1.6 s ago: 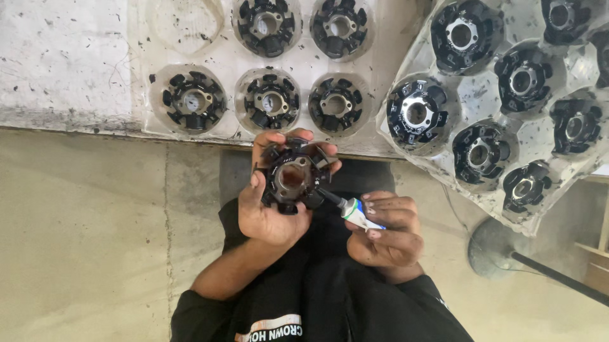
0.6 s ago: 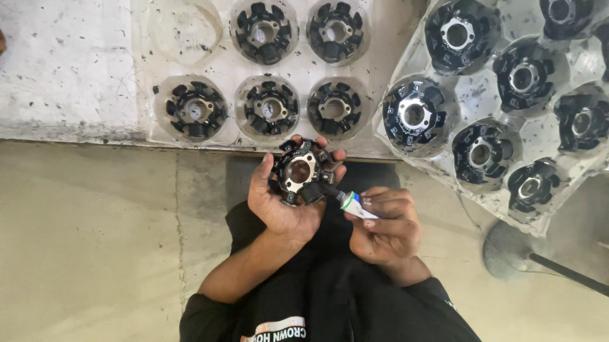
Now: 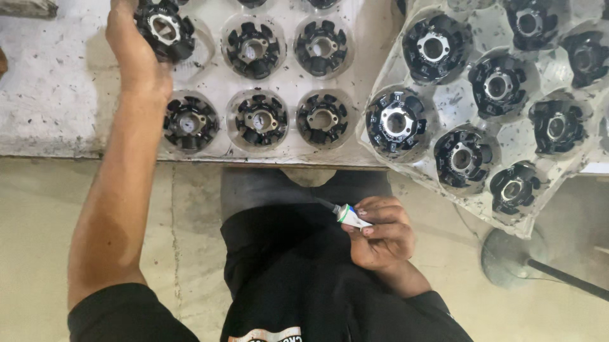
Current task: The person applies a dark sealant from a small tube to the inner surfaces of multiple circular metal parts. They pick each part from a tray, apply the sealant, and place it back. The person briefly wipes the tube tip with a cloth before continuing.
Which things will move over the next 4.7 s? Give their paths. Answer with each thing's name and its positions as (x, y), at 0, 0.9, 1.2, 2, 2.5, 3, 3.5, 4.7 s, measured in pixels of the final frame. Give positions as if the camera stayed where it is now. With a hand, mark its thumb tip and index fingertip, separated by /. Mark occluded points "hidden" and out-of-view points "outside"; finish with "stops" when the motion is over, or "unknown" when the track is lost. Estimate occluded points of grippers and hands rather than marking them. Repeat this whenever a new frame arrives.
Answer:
small sealant tube: (348, 216) (306, 296) (335, 284) (351, 246) (347, 232) (354, 225) (370, 217) (385, 202)
black circular metal stator: (165, 29) (187, 59) stops
black circular metal stator: hidden (140, 73) (168, 62) (275, 233) (315, 213) (325, 192) (324, 176) (326, 172)
left hand: (120, 2)/outside (123, 76)/(121, 63) (177, 64)/(155, 55) (248, 223)/(271, 179) (295, 217)/(313, 186) (297, 195)/(315, 169) (274, 174)/(302, 148) (285, 156)/(312, 129)
right hand: (341, 236)/(366, 245) (305, 296)/(324, 312) (338, 288)/(360, 300) (345, 245)/(377, 259) (345, 235)/(374, 247) (354, 230)/(378, 242) (362, 219)/(401, 231) (378, 201)/(419, 218)

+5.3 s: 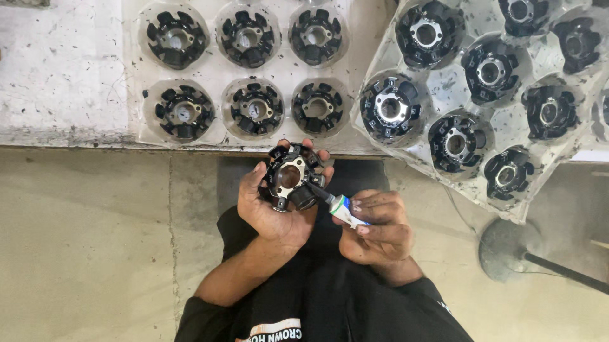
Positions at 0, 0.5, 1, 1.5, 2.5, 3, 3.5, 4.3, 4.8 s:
small sealant tube: (343, 209) (339, 210) (344, 227) (342, 229) (350, 221) (338, 224) (349, 220) (334, 249) (337, 246)
black circular metal stator: (290, 176) (286, 178) (286, 176) (290, 180) outside stops
black circular metal stator: hidden hidden hidden hidden hidden hidden outside (277, 231) (286, 220)
right hand: (334, 216)/(368, 226) (339, 214)/(365, 226) (335, 233)/(372, 243) (334, 236)/(370, 247) (346, 226)/(374, 236) (336, 229)/(360, 238) (345, 226)/(372, 231) (337, 255)/(364, 262) (339, 251)/(359, 263)

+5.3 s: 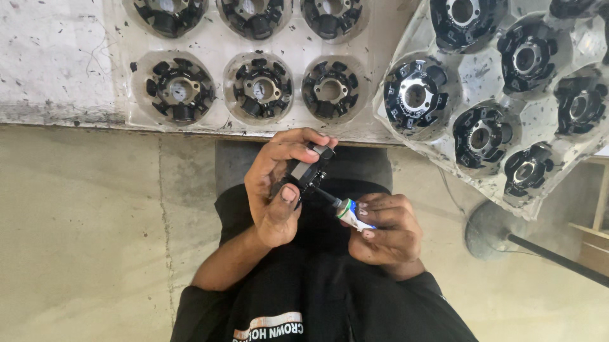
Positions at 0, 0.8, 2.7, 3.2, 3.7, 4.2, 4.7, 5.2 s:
small sealant tube: (349, 213) (354, 201) (338, 176) (326, 180) (334, 183) (263, 120) (253, 146) (243, 151)
stained orange cloth: outside outside outside outside outside (126, 72) (139, 100) (191, 91)
left hand: (292, 189)/(309, 158) (271, 155)/(301, 126) unknown
right hand: (347, 214)/(372, 229) (351, 205)/(381, 217) (338, 180)/(363, 180) (327, 186)/(352, 185) (331, 186)/(359, 188) (266, 127)/(286, 113) (251, 153)/(257, 138) (240, 159)/(244, 143)

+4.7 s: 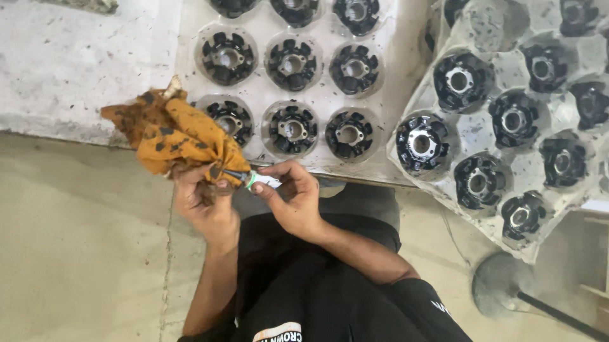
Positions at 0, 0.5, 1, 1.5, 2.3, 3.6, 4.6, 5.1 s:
small sealant tube: (261, 181) (251, 185) (250, 183) (249, 179) (263, 190) stops
stained orange cloth: (177, 136) (223, 131) (232, 142) (252, 134) (239, 134) (259, 144) (274, 144) (280, 146)
left hand: (226, 178)/(212, 168) (226, 179)/(213, 164) (221, 180)/(216, 179) (216, 171)/(214, 173) (241, 176)/(231, 173) (243, 178)/(233, 175) (243, 177)/(232, 175) (241, 177)/(228, 173)
right hand: (258, 187)/(265, 174) (248, 192)/(253, 178) (252, 190)/(263, 173) (263, 190)/(269, 167) (264, 206)/(265, 198) (266, 197)/(263, 202) (280, 204)/(274, 199) (277, 203)/(268, 203)

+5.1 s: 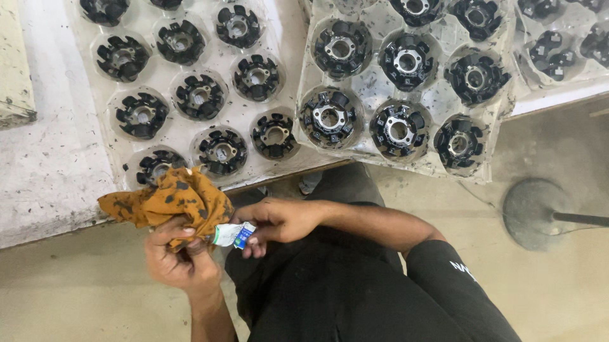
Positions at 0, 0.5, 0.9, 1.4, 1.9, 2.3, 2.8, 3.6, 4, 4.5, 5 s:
small sealant tube: (229, 235) (239, 228) (242, 235) (241, 241) (237, 237) (246, 229) (245, 223) (225, 218) (238, 194) (261, 180) (292, 183)
stained orange cloth: (176, 203) (184, 194) (190, 200) (184, 204) (174, 210) (182, 218) (186, 214) (163, 216) (120, 233) outside outside
left hand: (198, 231)/(187, 231) (208, 228)/(199, 227) (204, 230)/(198, 225) (205, 245)/(196, 238) (202, 245)/(196, 247) (214, 250)/(212, 255) (217, 246)/(216, 249) (194, 240)/(193, 247) (108, 263)/(90, 279) (26, 177)/outside (203, 54)/(187, 48)
right hand: (248, 237)/(241, 240) (247, 234)/(244, 231) (267, 239)/(259, 246) (268, 234)/(252, 246) (255, 236)/(247, 222) (264, 221)/(253, 216) (249, 227)/(246, 212) (234, 226)/(234, 202) (243, 203)/(241, 183) (271, 183)/(261, 169) (302, 186)/(295, 172)

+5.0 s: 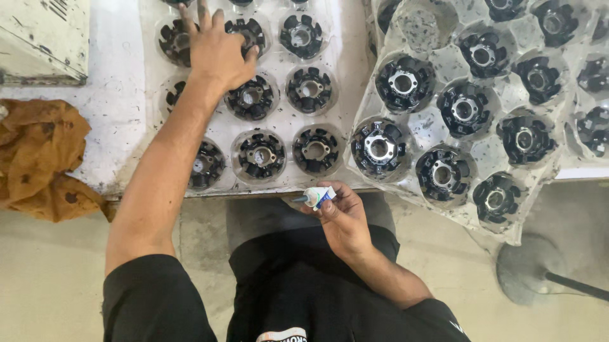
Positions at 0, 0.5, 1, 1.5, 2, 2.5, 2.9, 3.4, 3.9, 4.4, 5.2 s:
small sealant tube: (318, 197) (330, 220) (326, 225) (324, 230) (327, 231) (329, 229) (334, 225) (329, 226) (325, 227) (347, 218) (323, 225)
black circular metal stator: (245, 37) (242, 153) (262, 216) (269, 221) (271, 219) (268, 218) (264, 212) (270, 208) (272, 208) (240, 157) (245, 43)
left hand: (255, 51)/(241, 41) (249, 193)/(210, 130) (244, 249)/(261, 204) (260, 241)/(276, 204) (263, 239)/(278, 205) (251, 240)/(269, 206) (233, 224)/(248, 184) (239, 213)/(261, 179) (239, 207)/(265, 179) (203, 147)/(232, 130) unknown
right hand: (328, 202)/(323, 187) (330, 234)/(340, 209) (328, 230)/(338, 225) (324, 233)/(337, 229) (327, 232)/(340, 231) (330, 232)/(341, 230) (324, 231)/(347, 227) (325, 229)/(342, 227) (326, 228)/(338, 225) (342, 227)/(362, 217) (326, 234)/(337, 220)

